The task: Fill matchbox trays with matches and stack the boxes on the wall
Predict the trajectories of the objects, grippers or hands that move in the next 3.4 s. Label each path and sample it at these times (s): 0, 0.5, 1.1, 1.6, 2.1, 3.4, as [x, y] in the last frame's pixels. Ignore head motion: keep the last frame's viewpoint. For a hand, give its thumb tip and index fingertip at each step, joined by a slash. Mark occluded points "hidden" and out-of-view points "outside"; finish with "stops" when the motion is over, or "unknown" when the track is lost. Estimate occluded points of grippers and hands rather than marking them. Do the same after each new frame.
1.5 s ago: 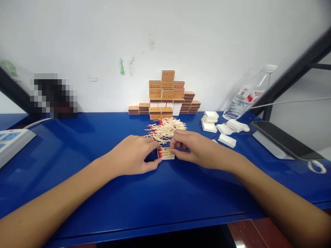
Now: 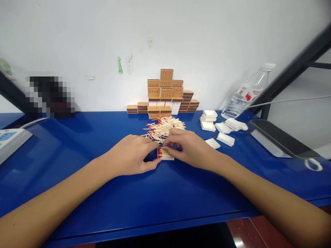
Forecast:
white matchbox tray with matches: [166, 154] [166, 155] [166, 153] [165, 153] [165, 152] [155, 129]
brown matchbox sleeve: [188, 92] [188, 92] [188, 92] [188, 92] [188, 92] [201, 78]
left hand: [158, 159]/[152, 156] [158, 159]/[153, 155] [158, 159]/[152, 155] [158, 158]/[153, 154] [158, 156]/[156, 152] [149, 137]/[146, 132]
right hand: [166, 149]/[166, 151] [170, 149]/[168, 151] [173, 150]/[168, 153] [170, 150]/[163, 153] [189, 141]/[189, 137] [200, 79]/[205, 88]

